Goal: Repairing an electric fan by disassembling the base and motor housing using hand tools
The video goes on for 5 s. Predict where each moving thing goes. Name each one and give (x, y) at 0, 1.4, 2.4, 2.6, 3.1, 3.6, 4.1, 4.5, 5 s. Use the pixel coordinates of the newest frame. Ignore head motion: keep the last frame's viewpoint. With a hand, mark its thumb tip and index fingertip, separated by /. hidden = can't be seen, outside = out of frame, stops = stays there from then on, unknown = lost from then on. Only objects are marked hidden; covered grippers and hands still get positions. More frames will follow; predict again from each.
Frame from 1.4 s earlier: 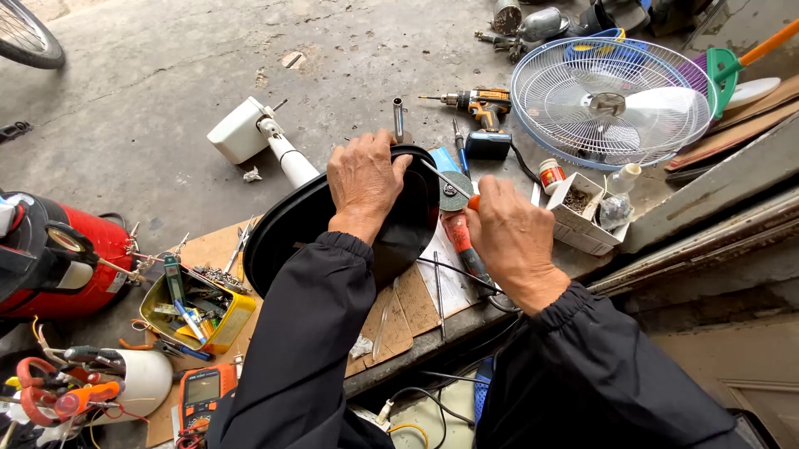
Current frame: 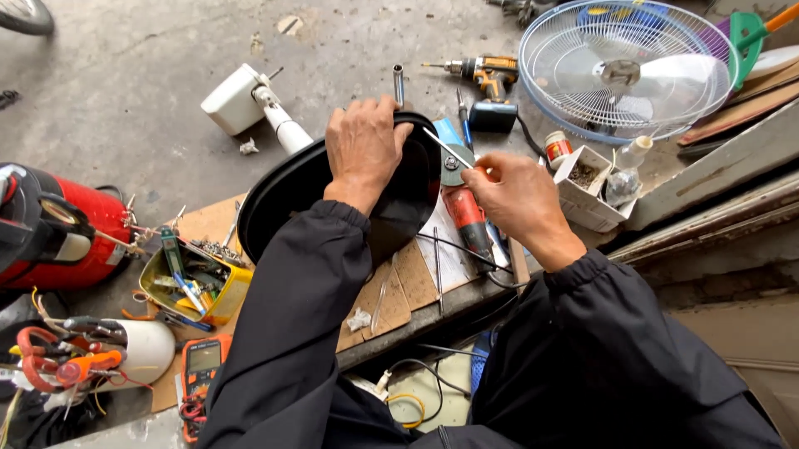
screwdriver with orange and black handle: (476, 170) (481, 168) (477, 180) (472, 183) (470, 183) (465, 183) (466, 179) (468, 184) (465, 186)
left hand: (408, 128)/(394, 112) (433, 99)/(423, 117) (419, 121)/(409, 113) (415, 122)/(409, 113) (411, 123)/(406, 115) stops
right hand: (468, 172)/(472, 172) (496, 160)/(484, 186) (489, 167)/(474, 186) (471, 169)/(463, 191) (475, 163)/(459, 183) (450, 189)/(470, 195) (451, 183)/(481, 194) (465, 167)/(454, 197) (462, 169)/(452, 199)

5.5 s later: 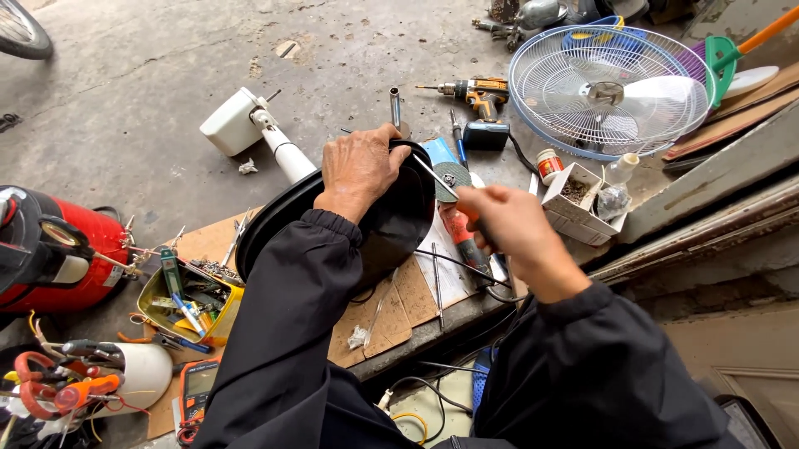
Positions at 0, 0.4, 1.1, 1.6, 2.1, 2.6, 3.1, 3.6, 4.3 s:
right hand: (454, 191)/(463, 202) (450, 209)/(463, 206) (462, 220)/(476, 201) (449, 196)/(468, 205) (441, 208)/(468, 198) (444, 195)/(462, 199) (455, 195)/(462, 194) (457, 209)/(465, 206) (461, 205)/(477, 212)

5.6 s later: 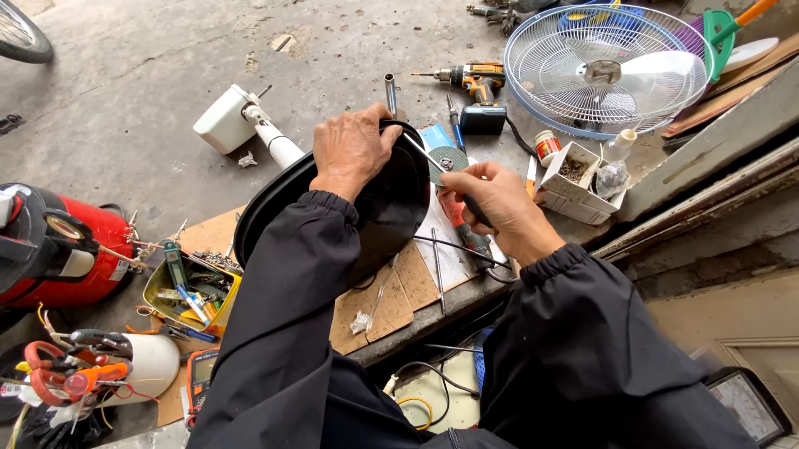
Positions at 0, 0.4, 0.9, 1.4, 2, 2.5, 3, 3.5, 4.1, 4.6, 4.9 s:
electric fan body with black base and white stand: (296, 183) (295, 184) (295, 184) (298, 181) (306, 181) (303, 188) (301, 187) (301, 186) (302, 186) (302, 186) (322, 193)
screwdriver with orange and black handle: (454, 182) (450, 181) (452, 182) (460, 182) (466, 172) (461, 177) (459, 176) (452, 181) (455, 179) (466, 191) (452, 258)
left hand: (395, 128)/(387, 123) (395, 127)/(385, 122) (395, 128)/(387, 122) (396, 146)/(390, 119) (417, 146)/(414, 139) (399, 140)/(396, 98) (396, 141)/(396, 103) (396, 140)/(390, 119) (396, 139)/(393, 118) (395, 142)/(389, 117) (382, 211)/(368, 189)
right hand: (434, 175)/(455, 179) (441, 180)/(449, 180) (442, 187)/(457, 185) (451, 166)/(458, 176) (453, 185)/(472, 171) (462, 192)/(468, 181) (442, 182)/(457, 188) (440, 181)/(451, 196) (441, 181)/(451, 179) (460, 190)/(466, 195) (451, 274)/(452, 255)

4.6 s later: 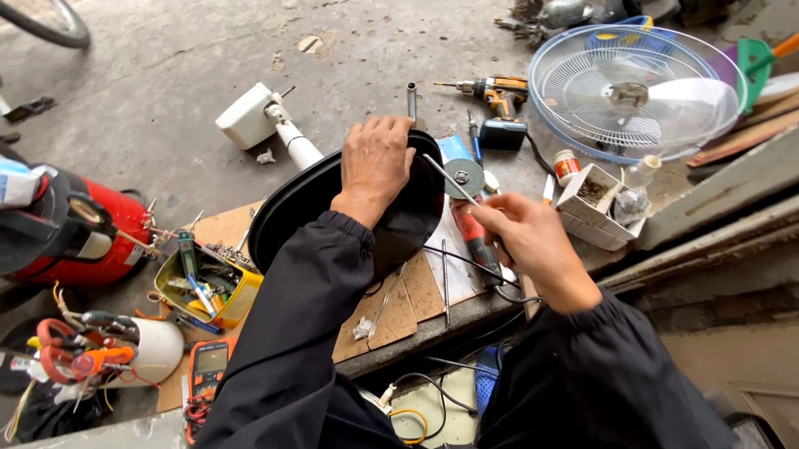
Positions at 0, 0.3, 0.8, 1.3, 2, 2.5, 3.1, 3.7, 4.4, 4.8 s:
electric fan body with black base and white stand: (317, 187) (340, 197) stops
screwdriver with orange and black handle: (478, 207) (463, 272) (384, 340) (292, 349) (272, 353) stops
orange screwdriver with clear collar: (94, 362) (94, 362) (94, 362) (94, 362) (73, 364) (346, 362) (365, 345) (381, 346) (380, 369) (409, 356)
left hand: (411, 152)/(408, 127) (394, 220)/(381, 197) (308, 297)/(315, 292) (217, 360)/(215, 355) (73, 360)/(55, 363) (311, 411)/(313, 382) (276, 322)/(278, 321) (310, 343)/(310, 339) (315, 338)/(319, 345) (355, 313)/(362, 320)
right hand: (473, 205)/(478, 210) (456, 287)/(459, 269) (380, 356)/(378, 334) (298, 370)/(305, 370) (309, 375)/(317, 352) (331, 370)/(335, 371) (357, 359)/(358, 356) (374, 355)/(373, 349) (381, 386)/(376, 373) (407, 375)/(406, 357)

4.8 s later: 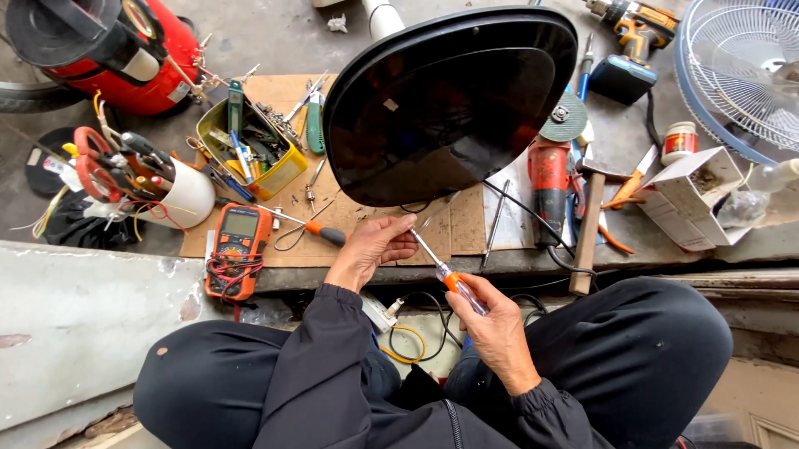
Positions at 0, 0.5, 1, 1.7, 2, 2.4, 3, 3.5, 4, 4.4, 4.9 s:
orange screwdriver with clear collar: (451, 279) (412, 286) (395, 283) (385, 274) (384, 270) (385, 262) stops
left hand: (412, 219)/(414, 229) (377, 231)/(380, 237) (375, 227)/(375, 234) (372, 218)/(375, 218) (372, 213)/(374, 215) (372, 213)/(373, 214) (383, 227)/(388, 230) (386, 224)/(380, 235) (385, 224)/(385, 227) (387, 225)/(381, 228) (377, 224)/(387, 228)
right hand: (449, 297)/(451, 279) (410, 305)/(414, 283) (382, 327)/(389, 276) (374, 316)/(391, 264) (371, 312)/(390, 260) (375, 298)/(389, 260) (373, 270)/(380, 258) (383, 287)/(384, 281) (405, 265)/(405, 266) (362, 300)/(393, 267) (393, 281)/(389, 281)

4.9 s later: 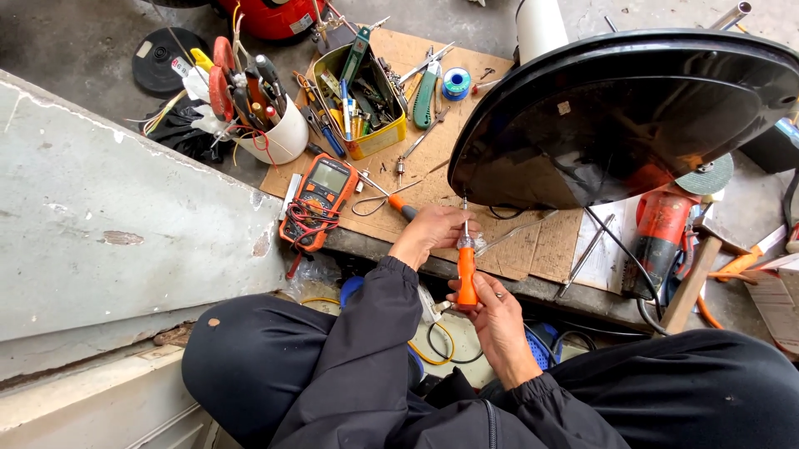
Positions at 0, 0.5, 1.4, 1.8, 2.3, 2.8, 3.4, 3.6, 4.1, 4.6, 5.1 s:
electric fan body with black base and white stand: (605, 95) (605, 95) (605, 95) (605, 95) (605, 95) (605, 95) (644, 107) (657, 113) (650, 104) (639, 97) (638, 96)
orange screwdriver with clear collar: (466, 253) (468, 253) (469, 255) (473, 255) (466, 253) (462, 253) (502, 260) (518, 256) (517, 257) (519, 255) (515, 248)
left hand: (472, 212)/(478, 218) (478, 213)/(475, 217) (480, 213)/(474, 218) (484, 212)/(472, 219) (476, 213)/(478, 220) (465, 203)/(458, 204) (511, 186)/(490, 176) (531, 187)/(510, 175) (488, 203)/(496, 171) (506, 213)/(495, 182) (505, 207)/(499, 182)
right hand: (477, 276)/(468, 274) (450, 288)/(487, 260) (529, 265)/(518, 262) (468, 277)/(479, 268) (483, 266)/(471, 265) (460, 280)/(464, 269) (522, 275)/(524, 272) (511, 274)/(525, 261) (531, 256)/(513, 261) (560, 277)/(572, 279) (514, 263)/(529, 244)

